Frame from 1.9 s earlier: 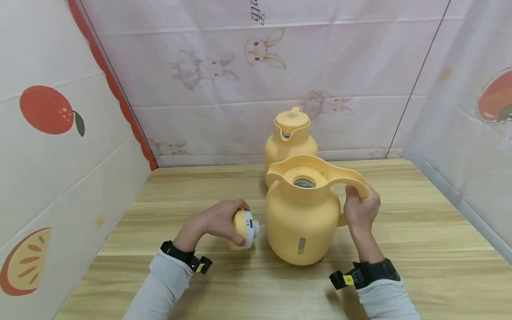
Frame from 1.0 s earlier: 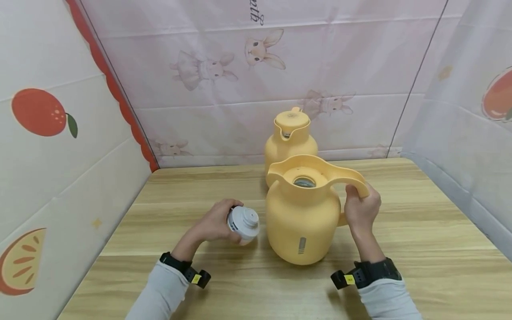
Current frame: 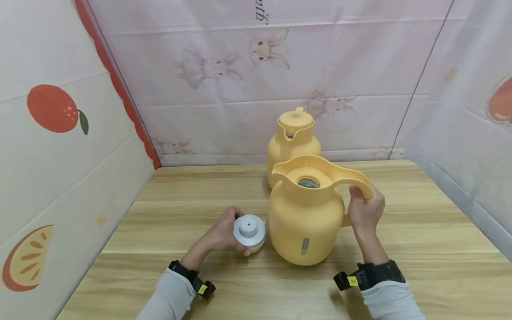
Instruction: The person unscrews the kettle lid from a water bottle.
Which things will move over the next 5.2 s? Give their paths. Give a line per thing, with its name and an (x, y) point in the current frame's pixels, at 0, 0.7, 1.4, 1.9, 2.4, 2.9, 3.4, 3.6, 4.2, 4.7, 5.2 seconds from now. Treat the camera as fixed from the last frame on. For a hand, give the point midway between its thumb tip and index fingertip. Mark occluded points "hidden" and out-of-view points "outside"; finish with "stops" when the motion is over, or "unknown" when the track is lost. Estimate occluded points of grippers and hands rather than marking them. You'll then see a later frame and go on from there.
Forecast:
yellow thermos kettle: (306, 213) (306, 216) (306, 216) (296, 212) (278, 203) (257, 191) (246, 183) (244, 180) (237, 172) (233, 169) (233, 166)
white and yellow stopper lid: (250, 232) (251, 238) (251, 238) (245, 234) (226, 227) (215, 217) (209, 207) (207, 204) (203, 195) (200, 191) (200, 190)
left hand: (243, 234) (244, 239) (245, 239) (239, 236) (220, 230) (209, 220) (203, 211) (203, 207) (198, 199) (195, 194) (195, 193)
right hand: (353, 195) (353, 196) (348, 194) (339, 198) (314, 194) (288, 197) (276, 189) (273, 188) (254, 184) (252, 185) (245, 183)

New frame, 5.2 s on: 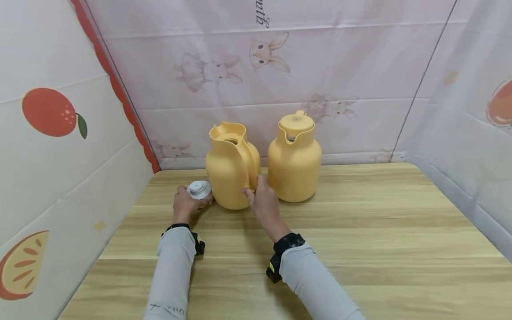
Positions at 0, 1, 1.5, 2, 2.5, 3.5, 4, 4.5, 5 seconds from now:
left hand: (195, 195) (199, 192) (200, 193) (214, 203) (235, 217) (260, 220) (269, 218) (275, 215) (279, 217)
right hand: (245, 185) (249, 196) (263, 201) (284, 204) (295, 206) (310, 197) (310, 177) (309, 158) (298, 149)

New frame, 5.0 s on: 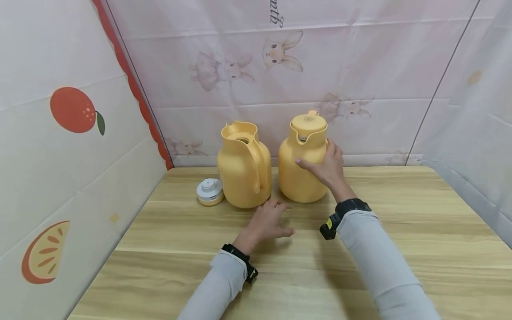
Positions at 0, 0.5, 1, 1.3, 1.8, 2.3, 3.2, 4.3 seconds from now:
yellow thermos kettle: (305, 162) (305, 161) (305, 161) (305, 162) (306, 164) (307, 173) (309, 185) (310, 193)
yellow kettle lid with thumb lever: (309, 123) (309, 123) (309, 123) (309, 123) (310, 126) (312, 133) (315, 144) (317, 151)
left hand: (288, 218) (288, 220) (286, 221) (282, 222) (273, 224) (267, 226) (255, 229) (250, 233)
right hand: (310, 150) (307, 153) (308, 153) (308, 155) (308, 158) (311, 166) (317, 180) (319, 189)

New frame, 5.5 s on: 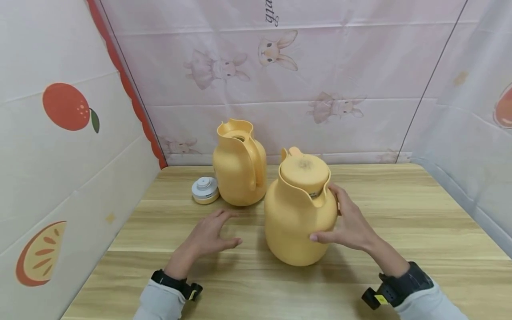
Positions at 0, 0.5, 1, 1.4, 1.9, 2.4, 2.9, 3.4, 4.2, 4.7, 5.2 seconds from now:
yellow thermos kettle: (301, 214) (303, 223) (303, 224) (303, 224) (303, 223) (303, 223) (303, 224) (303, 226) (304, 219) (300, 216) (298, 217)
yellow kettle lid with thumb lever: (305, 171) (307, 179) (306, 179) (306, 179) (306, 179) (306, 179) (305, 180) (305, 182) (307, 174) (303, 170) (302, 171)
left hand: (237, 227) (240, 222) (250, 206) (260, 195) (267, 180) (275, 167) (277, 165) (273, 166) (251, 181) (246, 190) (244, 193)
right hand: (315, 208) (318, 217) (323, 217) (329, 214) (338, 212) (345, 220) (351, 227) (351, 229) (347, 231) (352, 235) (364, 240)

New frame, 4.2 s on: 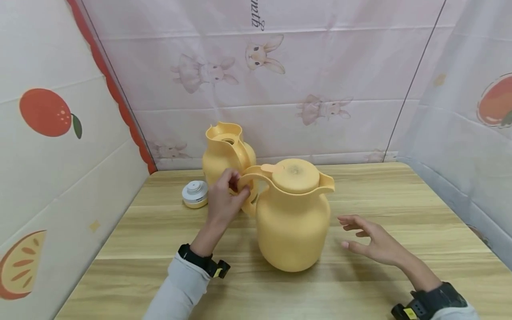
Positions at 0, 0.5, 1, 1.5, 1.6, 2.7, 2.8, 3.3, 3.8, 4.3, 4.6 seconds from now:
left hand: (240, 183) (235, 192) (233, 195) (243, 195) (244, 196) (249, 196) (249, 197) (246, 204) (248, 208) stops
right hand: (336, 230) (341, 233) (352, 238) (358, 239) (357, 238) (338, 204) (335, 199) (323, 179) (301, 167) (281, 166) (276, 168)

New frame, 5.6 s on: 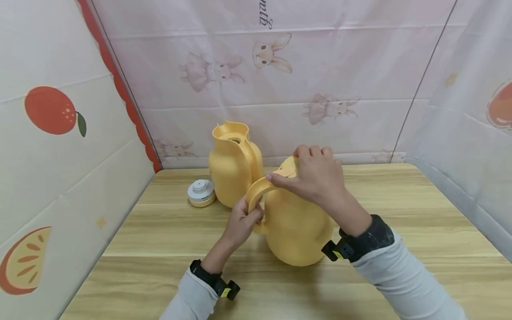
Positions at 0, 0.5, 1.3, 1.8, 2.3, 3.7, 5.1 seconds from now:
right hand: (281, 170) (281, 173) (281, 174) (281, 174) (278, 175) (280, 181) (309, 188)

